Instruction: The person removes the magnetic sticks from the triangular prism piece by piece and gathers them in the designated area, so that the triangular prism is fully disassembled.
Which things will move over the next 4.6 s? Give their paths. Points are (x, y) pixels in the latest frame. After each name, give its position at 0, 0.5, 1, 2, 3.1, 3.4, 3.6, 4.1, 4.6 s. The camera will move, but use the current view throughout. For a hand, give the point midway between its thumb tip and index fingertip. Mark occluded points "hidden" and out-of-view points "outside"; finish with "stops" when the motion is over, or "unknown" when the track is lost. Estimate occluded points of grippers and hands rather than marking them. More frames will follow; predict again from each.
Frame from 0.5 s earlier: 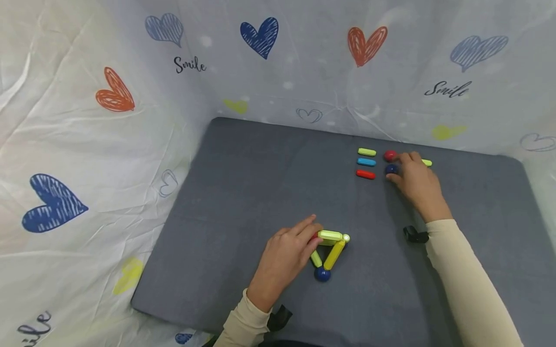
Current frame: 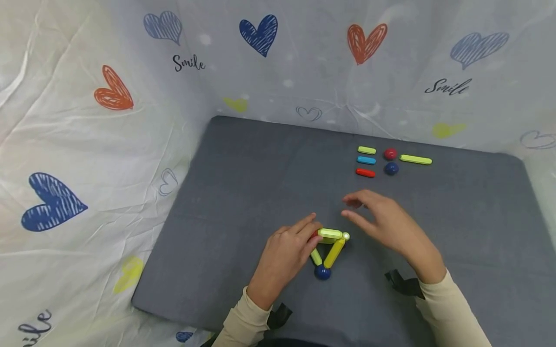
short lime magnetic stick: (330, 233) (330, 234) (330, 235) (363, 194) (366, 181) stops
right hand: (343, 209) (329, 237) (329, 241) (363, 197) (365, 182) (366, 183) (365, 185) (363, 190) (343, 241)

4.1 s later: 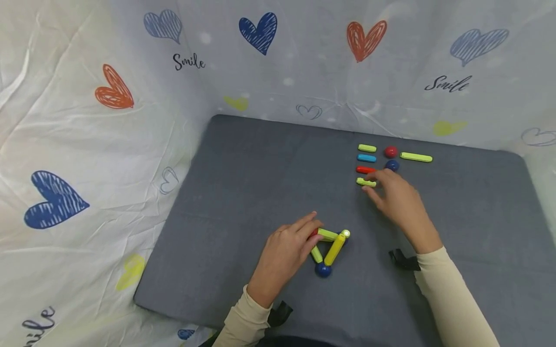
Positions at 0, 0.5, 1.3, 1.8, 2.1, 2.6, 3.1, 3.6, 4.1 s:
short lime magnetic stick: (346, 233) (345, 234) (354, 235) (356, 237) (355, 238) (356, 238) (364, 225) (366, 198) (368, 192)
right hand: (363, 187) (343, 238) (353, 237) (349, 241) (345, 241) (346, 240) (354, 227) (363, 200) (365, 194)

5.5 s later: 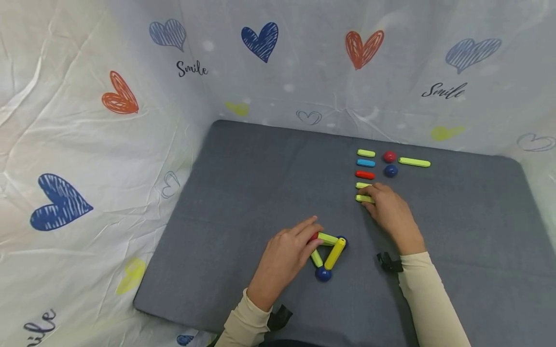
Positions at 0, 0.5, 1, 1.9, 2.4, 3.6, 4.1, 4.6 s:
long yellow magnetic stick: (334, 254) (334, 254) (337, 255) (345, 270) (344, 273) (383, 244) (417, 191) (415, 174)
right hand: (361, 200) (346, 216) (336, 251) (334, 276) (332, 278) (373, 246) (409, 195) (407, 175)

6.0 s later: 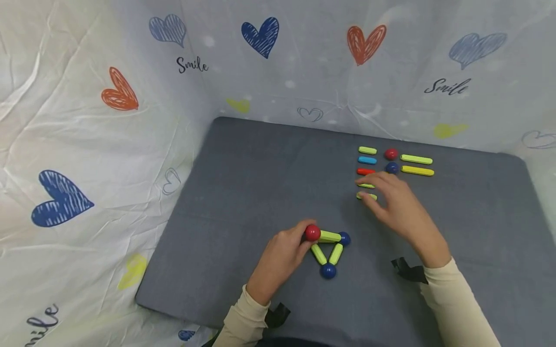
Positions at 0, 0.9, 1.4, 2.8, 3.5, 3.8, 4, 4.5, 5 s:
red magnetic ball: (313, 232) (312, 235) (313, 235) (392, 188) stops
right hand: (357, 191) (306, 238) (308, 237) (387, 192) (389, 189) (389, 188) (390, 188) (356, 207) (328, 242)

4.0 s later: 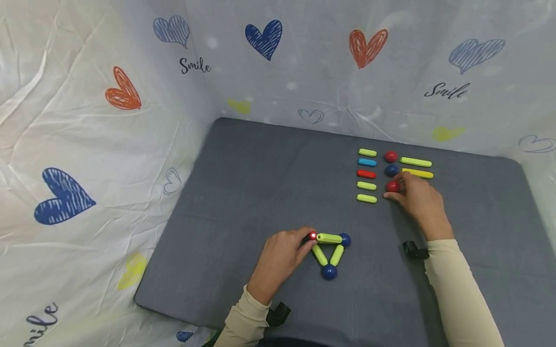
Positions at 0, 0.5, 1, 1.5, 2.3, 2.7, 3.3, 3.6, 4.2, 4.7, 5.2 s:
long lime magnetic stick: (329, 238) (329, 238) (329, 238) (333, 232) (335, 229) (336, 231) (387, 211) (420, 199) (421, 191) stops
right hand: (390, 190) (356, 209) (328, 242) (330, 238) (332, 235) (334, 236) (386, 216) (421, 205) (426, 195) stops

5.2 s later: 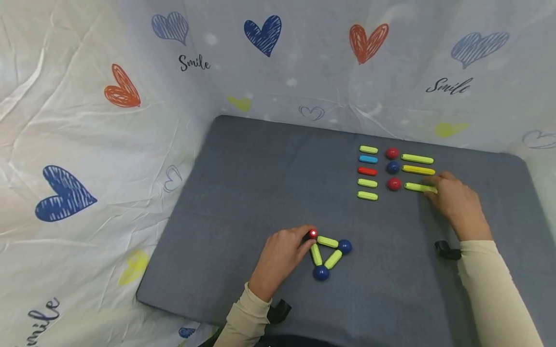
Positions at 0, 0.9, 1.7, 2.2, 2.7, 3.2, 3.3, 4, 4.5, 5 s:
short red magnetic stick: (313, 234) (313, 233) (312, 238) (316, 239) (343, 220) (360, 209) (362, 209) (365, 210) stops
right hand: (424, 189) (324, 224) (309, 242) (313, 244) (339, 224) (358, 212) (359, 211) (364, 211) (357, 218) (339, 250)

